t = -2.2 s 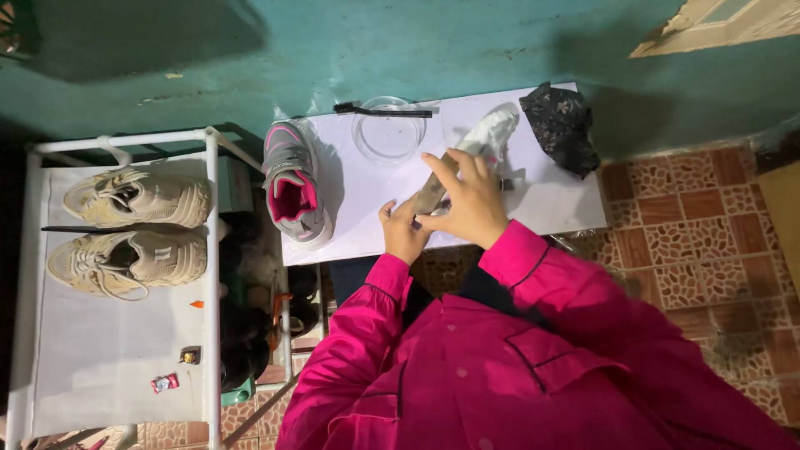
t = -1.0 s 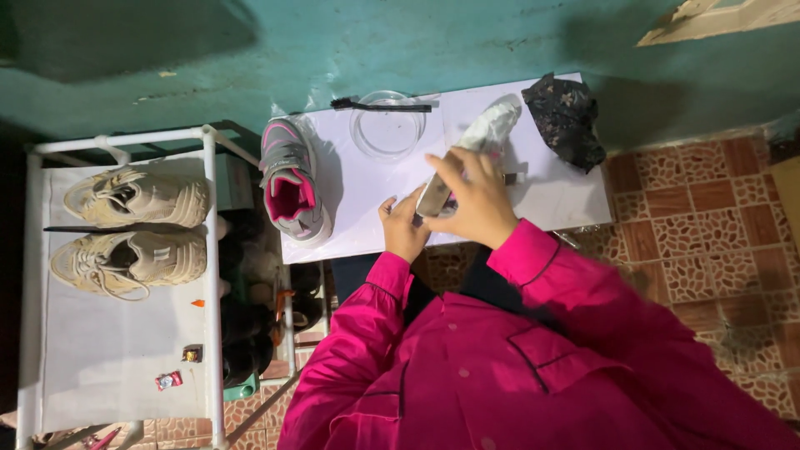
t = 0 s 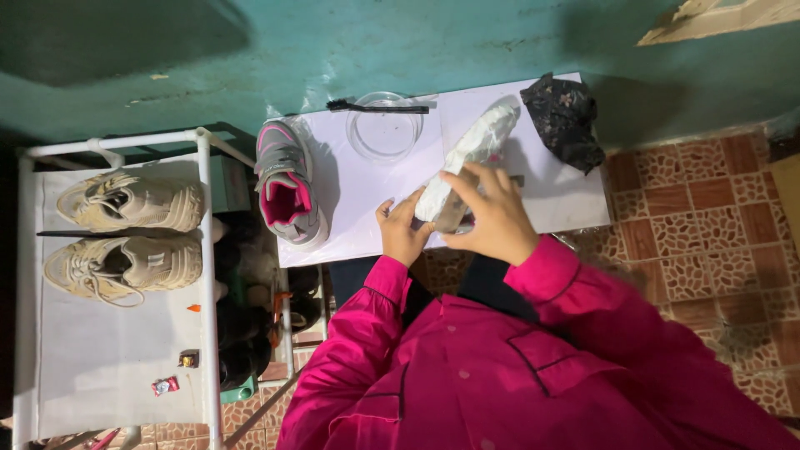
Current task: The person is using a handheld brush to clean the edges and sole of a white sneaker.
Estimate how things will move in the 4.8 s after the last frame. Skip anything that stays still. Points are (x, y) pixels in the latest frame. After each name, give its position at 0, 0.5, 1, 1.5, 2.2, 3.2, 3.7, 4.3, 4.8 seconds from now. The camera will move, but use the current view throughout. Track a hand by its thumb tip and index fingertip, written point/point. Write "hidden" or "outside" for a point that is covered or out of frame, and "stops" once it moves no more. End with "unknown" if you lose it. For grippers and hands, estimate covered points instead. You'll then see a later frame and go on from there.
wooden scrub brush: (456, 204) (491, 164) (535, 139) (493, 181) (506, 176) (487, 168) (471, 173) (489, 149) (456, 191)
right hand: (449, 241)/(443, 176) (476, 191)/(496, 129) (513, 169)/(563, 99) (477, 213)/(500, 151) (492, 207)/(519, 147) (466, 193)/(491, 136) (456, 200)/(469, 140) (474, 173)/(498, 113) (441, 223)/(446, 161)

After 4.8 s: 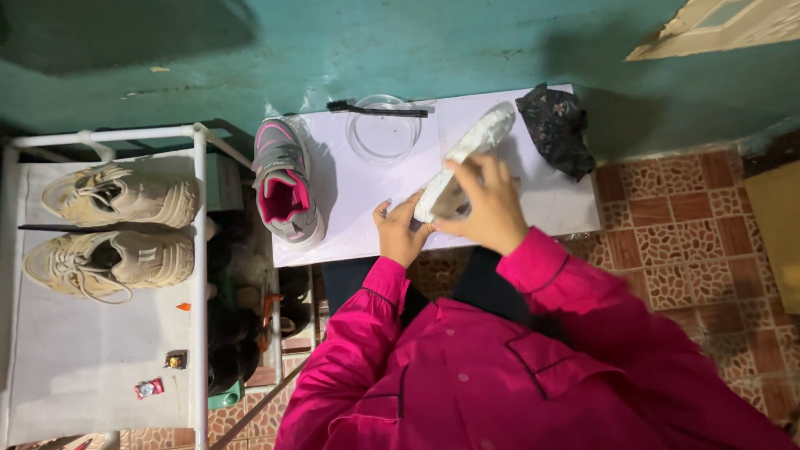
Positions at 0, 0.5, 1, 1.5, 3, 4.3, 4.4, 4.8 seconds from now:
wooden scrub brush: (455, 193) (472, 167) (455, 193) (473, 169) (468, 182) (495, 156) (498, 159) (491, 170)
left hand: (444, 229)/(421, 194) (445, 229)/(422, 193) (444, 228)/(421, 194) (444, 230)/(421, 194) (445, 230)/(422, 195) (446, 228)/(423, 194) (446, 228)/(422, 194) (448, 233)/(405, 186)
right hand: (439, 224)/(446, 163) (458, 198)/(472, 133) (443, 226)/(447, 164) (459, 198)/(473, 129) (456, 213)/(461, 176) (473, 191)/(478, 178) (478, 187)/(492, 156) (474, 196)/(494, 151)

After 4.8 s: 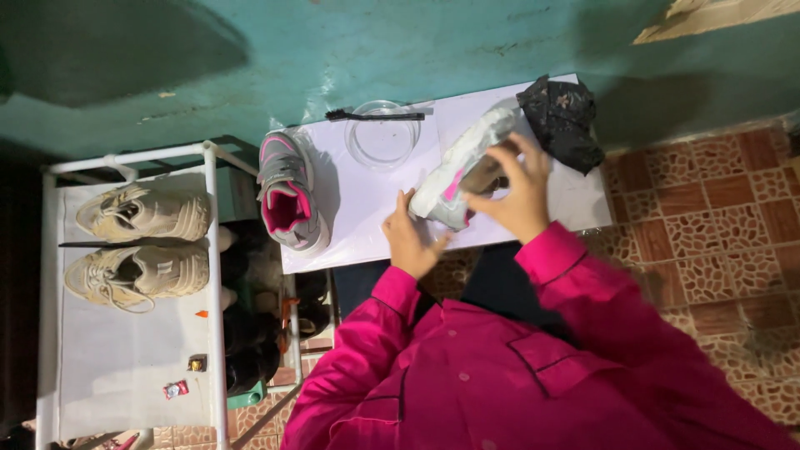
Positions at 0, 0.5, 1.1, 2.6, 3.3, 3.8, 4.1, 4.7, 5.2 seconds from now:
white and grey sneaker with pink trim: (460, 167) (455, 176) (454, 180) stops
wooden scrub brush: (486, 171) (483, 178) (520, 125) (494, 143) stops
right hand: (471, 198)/(487, 153) (465, 207)/(486, 160) (497, 147)/(543, 96) (475, 174)/(500, 120) stops

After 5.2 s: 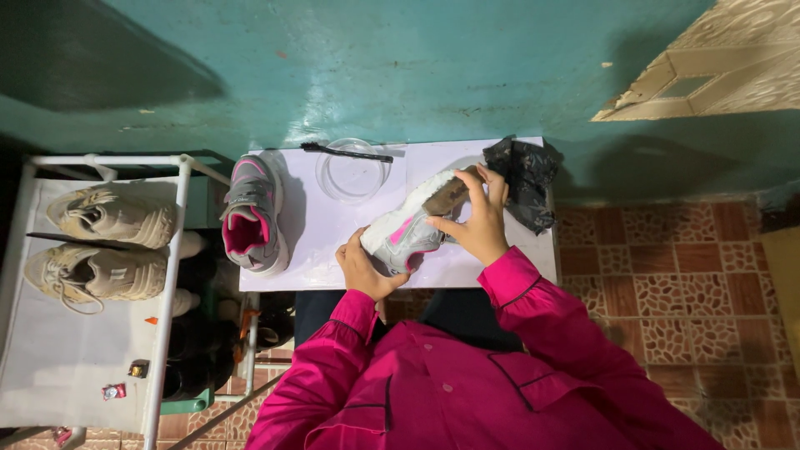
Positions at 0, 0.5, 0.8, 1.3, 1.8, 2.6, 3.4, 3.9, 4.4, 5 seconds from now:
wooden scrub brush: (448, 195) (448, 194) (448, 194) (447, 194) (473, 171) (465, 181) (465, 183) (478, 172) (442, 211) (425, 224)
right hand: (427, 222)/(457, 174) (426, 222)/(455, 174) (425, 222)/(455, 175) (426, 221)/(455, 174) (452, 192)/(489, 150) (440, 204)/(481, 159) (440, 207)/(485, 156) (453, 193)/(499, 151) (424, 236)/(451, 185) (408, 252)/(428, 200)

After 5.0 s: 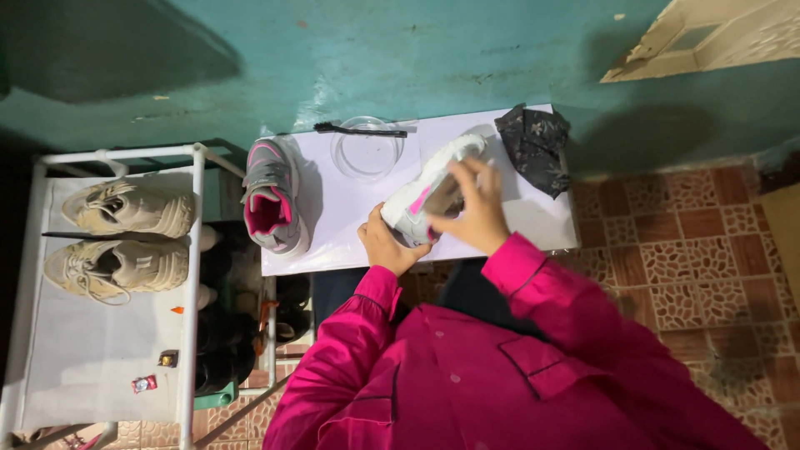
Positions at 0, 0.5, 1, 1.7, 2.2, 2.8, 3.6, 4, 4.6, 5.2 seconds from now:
wooden scrub brush: (446, 193) (449, 200) (466, 186) (473, 193) (452, 207) (497, 152) (511, 138) (510, 134) (513, 137) (515, 140)
right hand: (430, 223)/(449, 167) (433, 228)/(458, 175) (448, 208)/(482, 156) (458, 220)/(487, 169) (440, 237)/(464, 184) (475, 170)/(526, 122) (488, 142)/(530, 110) (487, 135)/(531, 106) (493, 141)/(537, 113) (495, 145)/(536, 120)

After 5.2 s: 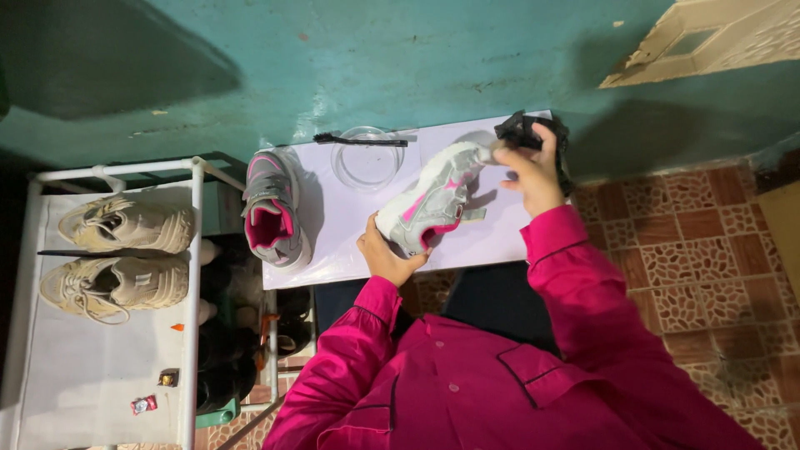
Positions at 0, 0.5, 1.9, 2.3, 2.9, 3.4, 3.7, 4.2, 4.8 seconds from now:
wooden scrub brush: (515, 145) (514, 144) (502, 147) (502, 151) (531, 146) (483, 162) (486, 161) (484, 154) (529, 135)
left hand: (427, 254)/(380, 214) (426, 255)/(381, 214) (426, 251)/(375, 210) (425, 246)/(374, 207) (416, 232)/(377, 204) (415, 227)/(378, 202) (417, 228)/(378, 200) (417, 230)/(378, 201) (411, 223)/(378, 202)
right hand: (496, 151)/(536, 125) (497, 148)/(535, 123) (484, 159)/(529, 117) (478, 173)/(524, 125) (506, 158)/(565, 121) (463, 189)/(498, 134) (466, 187)/(503, 133) (462, 182)/(503, 120) (513, 142)/(566, 113)

